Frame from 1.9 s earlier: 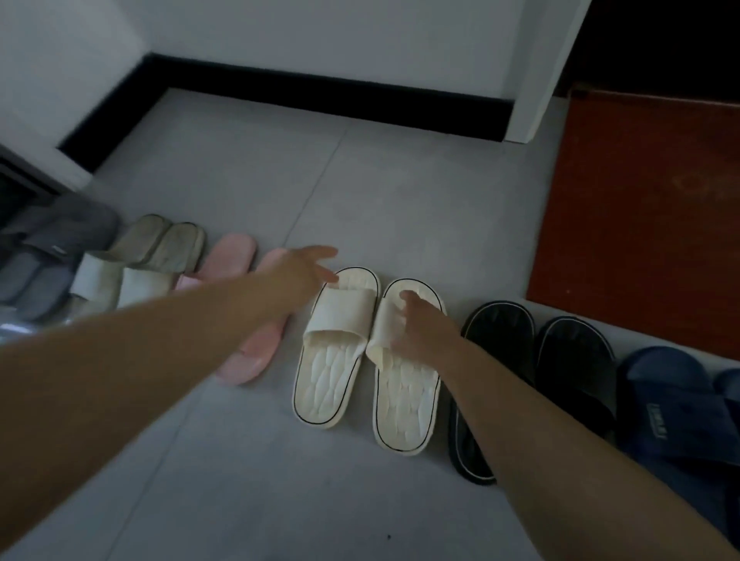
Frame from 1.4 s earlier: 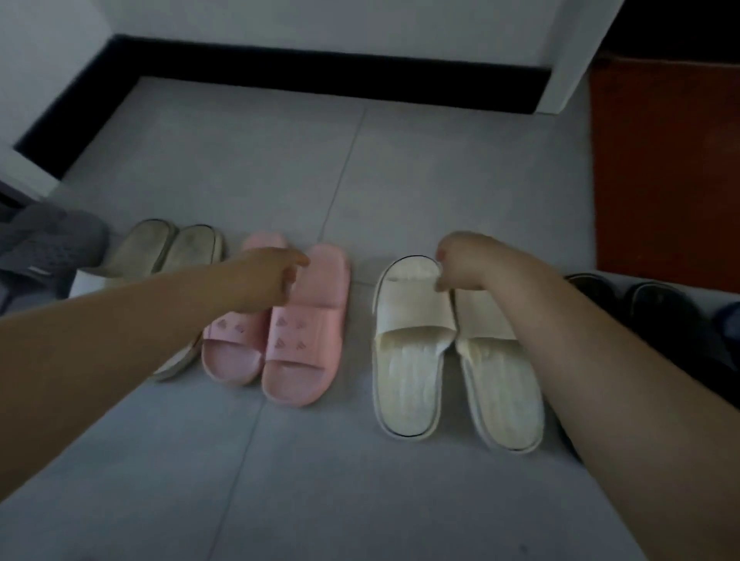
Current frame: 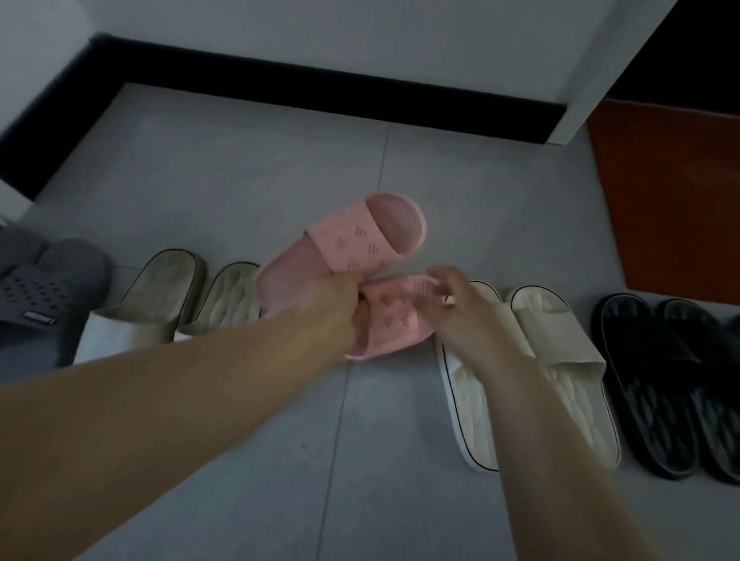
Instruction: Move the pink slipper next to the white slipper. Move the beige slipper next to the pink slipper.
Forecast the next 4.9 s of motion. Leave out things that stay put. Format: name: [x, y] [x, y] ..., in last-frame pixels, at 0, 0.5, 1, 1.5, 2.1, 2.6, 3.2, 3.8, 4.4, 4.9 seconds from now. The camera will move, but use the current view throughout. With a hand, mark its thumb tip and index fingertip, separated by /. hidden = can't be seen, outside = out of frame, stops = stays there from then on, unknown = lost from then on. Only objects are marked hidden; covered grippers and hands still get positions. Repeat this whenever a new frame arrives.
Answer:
pink slipper: [341, 251] [336, 309] [346, 314] [320, 373] [328, 360] [324, 348] stops
pink slipper: [382, 318] [379, 367] [379, 367] [393, 379] [393, 377] [400, 364] stops
beige slipper with dark trim: [222, 312] [222, 312] [222, 312] [222, 312] [222, 312] [222, 312] [205, 274] [139, 332] [151, 345] [154, 349]
beige slipper with dark trim: [141, 315] [141, 315] [141, 315] [141, 315] [141, 315] [141, 315] [208, 358] [218, 350] [219, 352] [226, 351]
left hand: [363, 276]/[377, 278] [299, 285]/[315, 254] [343, 277]/[361, 253] [304, 346]/[343, 290] [305, 345]/[322, 310] [175, 367]/[183, 325] [199, 286]/[200, 298] [185, 324]/[176, 332] [116, 317]/[112, 300] [50, 325]/[38, 289]
right hand: [408, 292]/[404, 281] [399, 364]/[423, 301] [397, 377]/[445, 326] [404, 377]/[420, 304] [419, 371]/[436, 324] [271, 388]/[283, 338] [250, 293]/[293, 239] [235, 370]/[231, 320] [223, 394]/[246, 323] [221, 370]/[256, 313]

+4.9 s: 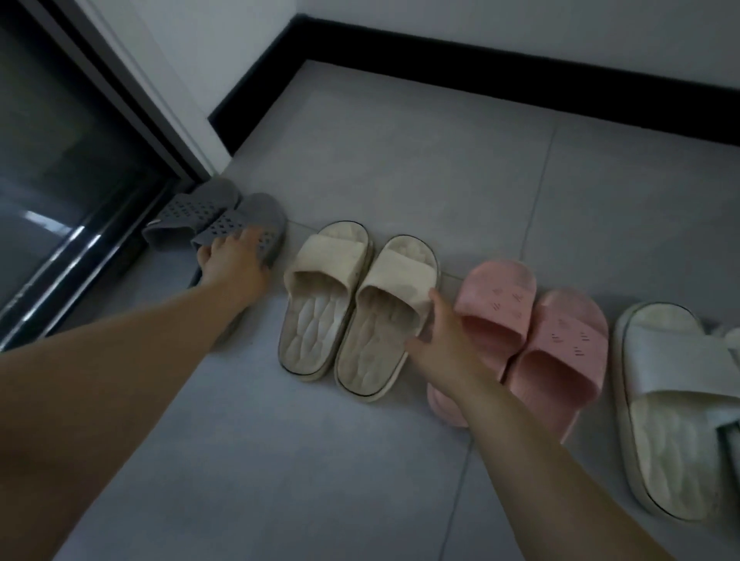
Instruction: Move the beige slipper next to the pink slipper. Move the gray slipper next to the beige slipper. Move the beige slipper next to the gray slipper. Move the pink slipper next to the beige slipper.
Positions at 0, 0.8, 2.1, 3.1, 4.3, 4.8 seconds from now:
pink slipper: [486, 335] [486, 335] [486, 335] [486, 335] [464, 345] [473, 332]
pink slipper: [555, 370] [555, 370] [555, 370] [555, 370] [531, 372] [535, 363]
beige slipper with dark trim: [325, 301] [325, 301] [325, 301] [309, 296] [326, 260] [326, 260]
beige slipper with dark trim: [387, 317] [387, 317] [387, 317] [371, 314] [374, 290] [374, 290]
gray perforated slipper: [237, 254] [241, 265] [240, 251] [245, 240] stops
left hand: [261, 262]/[255, 231] [189, 243]/[191, 232] [185, 249]/[193, 245] [284, 258]/[299, 229] [451, 320]/[474, 281] [575, 348]/[592, 284]
right hand: [396, 332]/[426, 287] [385, 333]/[413, 286] [390, 342]/[420, 290] [396, 313]/[414, 276] [561, 356]/[565, 309] [728, 399]/outside

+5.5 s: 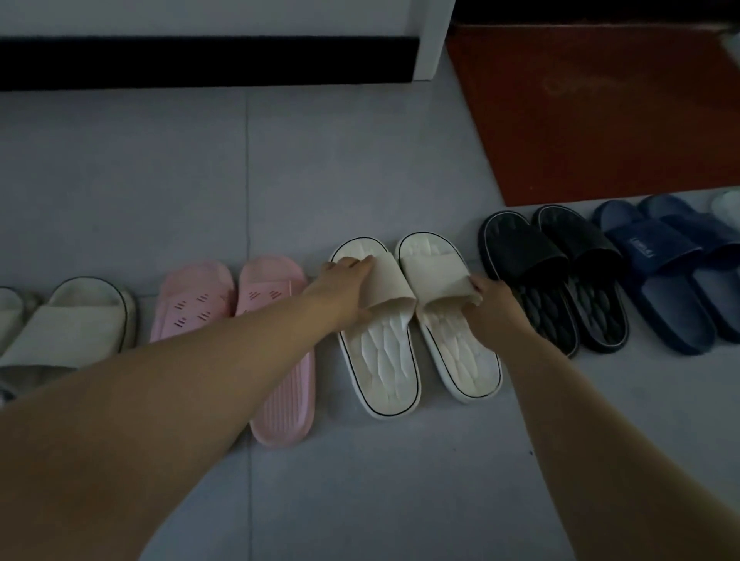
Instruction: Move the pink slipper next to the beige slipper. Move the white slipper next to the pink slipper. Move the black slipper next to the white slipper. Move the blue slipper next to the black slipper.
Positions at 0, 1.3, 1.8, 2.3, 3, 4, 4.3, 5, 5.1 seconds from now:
white slipper with black trim: [376, 327] [377, 289] stops
black slipper with white trim: [527, 278] [536, 284] [525, 302] [528, 290] stops
black slipper with white trim: [584, 278] [589, 277] [566, 297] [555, 274] stops
navy blue slipper: [653, 275] [653, 275] [653, 275] [653, 275] [667, 279] [643, 260] stops
navy blue slipper: [700, 260] [700, 260] [700, 260] [700, 260] [715, 277] [727, 263] stops
white quilted slipper with black trim: [728, 211] [728, 211] [728, 211] [728, 211] [728, 211] [728, 211] outside outside outside
left hand: [373, 313]/[370, 251] [541, 276]/[509, 230] [520, 282]/[500, 248] [640, 252]/[623, 209] [684, 264]/[651, 222] outside outside outside outside
right hand: [469, 304]/[467, 282] [625, 263]/[605, 214] [604, 275]/[589, 229] [723, 250]/[718, 208] outside outside outside outside outside

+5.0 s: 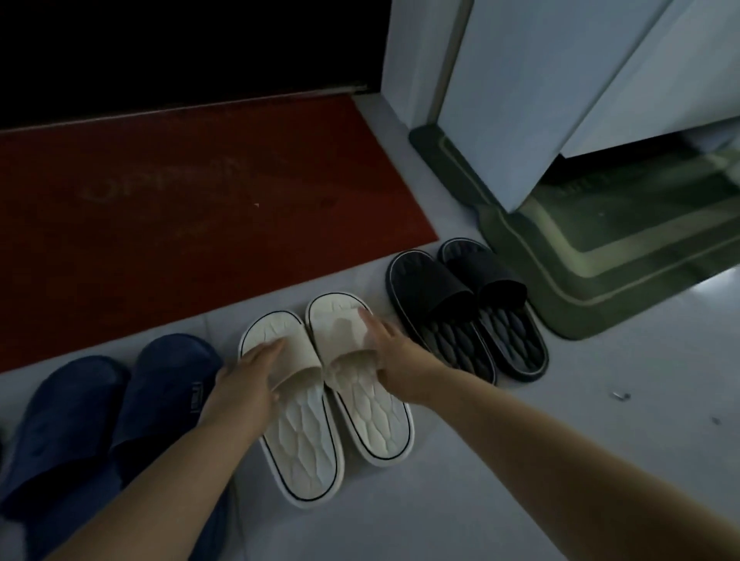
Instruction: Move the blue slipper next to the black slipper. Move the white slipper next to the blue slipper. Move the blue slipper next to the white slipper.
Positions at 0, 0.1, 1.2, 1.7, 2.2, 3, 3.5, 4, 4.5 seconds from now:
navy blue slipper: [60, 451] [60, 451] [60, 451] [60, 451] [60, 451] [60, 451] [60, 451] [83, 485] [97, 472]
navy blue slipper: [168, 422] [168, 422] [168, 422] [168, 422] [168, 422] [168, 422] [168, 422] [177, 452] [190, 436]
white quilted slipper with black trim: [291, 405] [292, 407] [293, 405] [293, 405] [293, 405] [295, 389] stops
white quilted slipper with black trim: [360, 377] [359, 378] [361, 376] [361, 376] [361, 376] [361, 364] [358, 358] stops
left hand: [275, 382]/[281, 331] [276, 386]/[277, 335] [326, 366]/[316, 315] [324, 373]/[316, 323] [304, 377]/[290, 323] [276, 368]/[255, 345] [238, 389]/[229, 335] [20, 482]/[9, 423] [51, 471]/[29, 416]
right hand: [386, 370]/[359, 308] [386, 384]/[363, 315] [462, 300]/[479, 262] [481, 299]/[482, 262] [491, 297]/[488, 263] [399, 344]/[380, 320] [355, 360]/[334, 317] [205, 431]/[209, 381] [224, 419]/[218, 365]

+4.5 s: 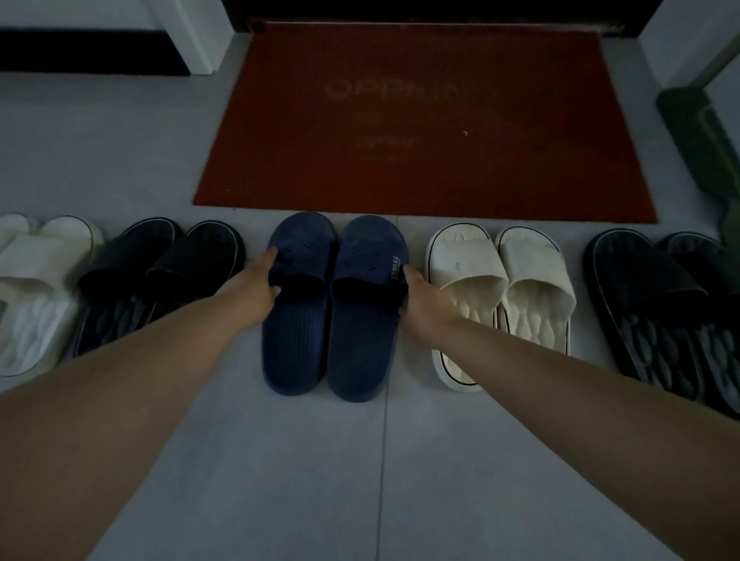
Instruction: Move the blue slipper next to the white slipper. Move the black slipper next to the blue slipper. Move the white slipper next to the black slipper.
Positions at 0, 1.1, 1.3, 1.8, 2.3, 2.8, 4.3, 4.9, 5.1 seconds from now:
white slipper with black trim: [9, 237] [9, 237] [9, 237] outside [26, 294] outside outside stops
white slipper with black trim: [44, 295] [44, 295] [44, 295] [44, 295] [49, 300] [29, 300] hidden outside outside
black slipper with white trim: [121, 287] [113, 300] [120, 299] [70, 288] stops
black slipper with white trim: [191, 280] [220, 302] [225, 304] [192, 292] stops
left hand: [280, 286]/[273, 243] [75, 282]/[93, 269] [94, 284]/[115, 270] outside outside outside outside outside outside
right hand: [401, 305]/[405, 261] [193, 309]/[223, 295] [205, 309]/[234, 287] [48, 292]/[54, 246] [50, 276]/[83, 262] [35, 278]/[68, 260] outside outside outside

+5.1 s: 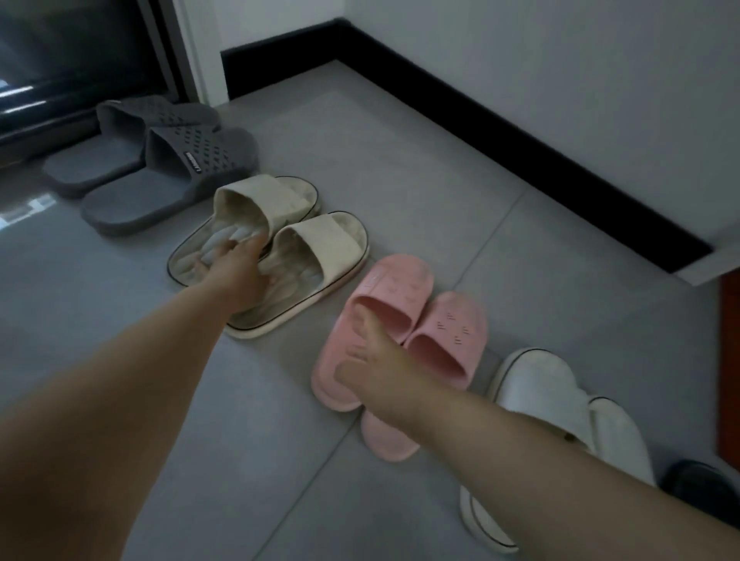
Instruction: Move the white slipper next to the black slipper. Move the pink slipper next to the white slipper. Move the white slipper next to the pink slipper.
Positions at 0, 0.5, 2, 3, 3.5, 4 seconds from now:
white slipper with black trim: [532, 422] [532, 422] [555, 471] [598, 469] stops
white slipper with black trim: [621, 451] [621, 451] [623, 529] [667, 536] stops
black slipper with white trim: [703, 492] [703, 492] [703, 492] outside outside outside
left hand: [268, 272]/[259, 235] [283, 271]/[267, 229] [550, 463]/[567, 400] outside/[732, 517] outside/[724, 516] outside/[738, 521]
right hand: [331, 366]/[350, 296] [444, 404]/[455, 357] outside/[640, 550] outside outside outside

